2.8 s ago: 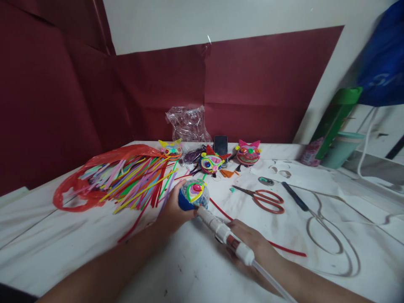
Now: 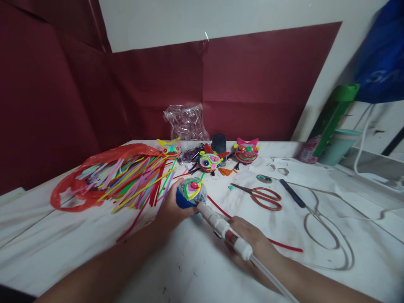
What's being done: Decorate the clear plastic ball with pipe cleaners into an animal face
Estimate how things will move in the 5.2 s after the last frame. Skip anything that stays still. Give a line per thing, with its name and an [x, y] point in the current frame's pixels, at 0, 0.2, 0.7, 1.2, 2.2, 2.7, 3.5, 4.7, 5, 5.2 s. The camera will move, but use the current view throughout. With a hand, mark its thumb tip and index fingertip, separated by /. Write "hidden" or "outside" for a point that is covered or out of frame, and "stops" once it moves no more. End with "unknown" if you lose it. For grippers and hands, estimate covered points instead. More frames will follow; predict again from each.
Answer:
white hot glue gun: [223, 229] [221, 231] [224, 228] [224, 228] [224, 230] [223, 230] [223, 230] [227, 224] [238, 209] [264, 165]
left hand: [198, 206]/[184, 179] [197, 207]/[184, 179] [199, 206]/[184, 179] [198, 207]/[184, 179] [198, 206]/[184, 178] [199, 206]/[184, 179] [200, 205]/[185, 179] [198, 205]/[184, 179] [196, 203]/[183, 178] [192, 195]/[177, 175]
right hand: [226, 237]/[227, 242] [226, 236]/[226, 242] [226, 239]/[227, 242] [228, 239]/[228, 242] [226, 241]/[227, 244] [228, 239]/[228, 242] [229, 240]/[228, 243] [231, 239]/[229, 242] [235, 221]/[233, 223] [261, 182]/[260, 184]

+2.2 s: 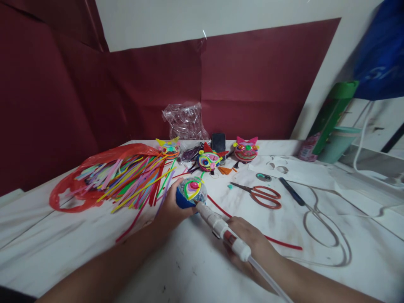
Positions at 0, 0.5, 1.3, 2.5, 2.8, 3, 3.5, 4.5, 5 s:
clear and blue plastic ball with decorated eyes: [191, 194] [190, 193] [190, 193] [190, 193] [189, 192] [185, 189] [178, 182] [178, 186] [185, 192]
white hot glue gun: [222, 229] [221, 229] [221, 229] [225, 223] [234, 209] [260, 164] [276, 177] [268, 175] [268, 175]
red pipe cleaner: [266, 237] [266, 237] [266, 237] [266, 237] [266, 237] [266, 237] [266, 237] [207, 164] [242, 181]
left hand: [197, 206]/[183, 178] [198, 205]/[183, 179] [199, 204]/[184, 179] [197, 205]/[183, 179] [195, 202]/[182, 178] [192, 195]/[176, 175] [180, 184]/[168, 172] [181, 191]/[168, 176] unknown
right hand: [225, 240]/[226, 243] [227, 238]/[227, 241] [228, 239]/[227, 242] [230, 238]/[228, 241] [234, 220]/[232, 222] [260, 181]/[258, 182] [286, 188]/[285, 184] [209, 135]/[211, 143] [208, 191]/[210, 197]

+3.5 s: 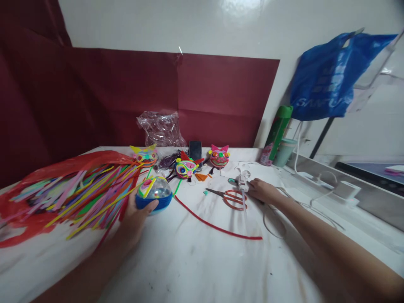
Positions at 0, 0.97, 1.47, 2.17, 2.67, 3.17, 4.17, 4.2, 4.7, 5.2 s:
clear and blue plastic ball with decorated eyes: [154, 194] [154, 199] [161, 205] [171, 214] stops
red pipe cleaner: [213, 226] [192, 179] [218, 194] [196, 212] [196, 212] [192, 210] [215, 200] stops
right hand: [251, 191]/[250, 188] [184, 148]/[186, 155] [183, 203]/[185, 209] [190, 216]/[189, 222] [191, 216]/[187, 221] [184, 211]/[184, 214] [180, 213]/[184, 214] stops

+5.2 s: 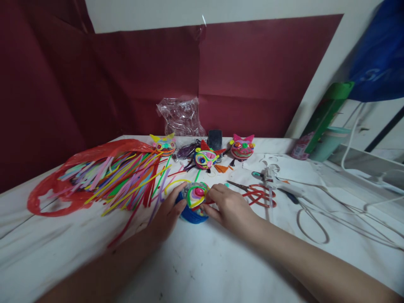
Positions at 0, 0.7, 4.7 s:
clear and blue plastic ball with decorated eyes: [194, 202] [192, 203] [185, 203]
red pipe cleaner: [245, 194] [245, 195] [211, 206]

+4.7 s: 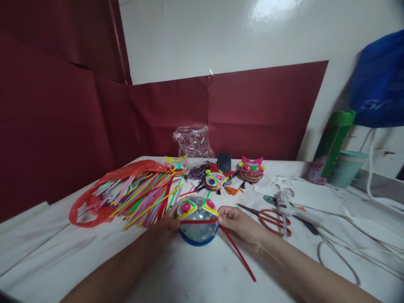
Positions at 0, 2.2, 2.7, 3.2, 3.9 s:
red pipe cleaner: [221, 226] [216, 218] [214, 221] [220, 225] [220, 222]

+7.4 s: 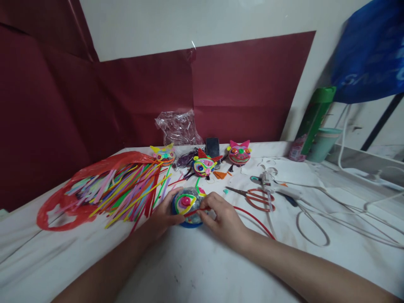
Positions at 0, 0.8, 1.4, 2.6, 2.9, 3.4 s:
red pipe cleaner: [235, 208] [237, 209] [235, 209] [236, 210] [236, 211] [240, 217]
left hand: [185, 218]/[183, 189] [186, 220]/[186, 191] [185, 213]/[185, 191] [181, 207]/[185, 190] [182, 214]/[185, 191] [186, 214]/[185, 192]

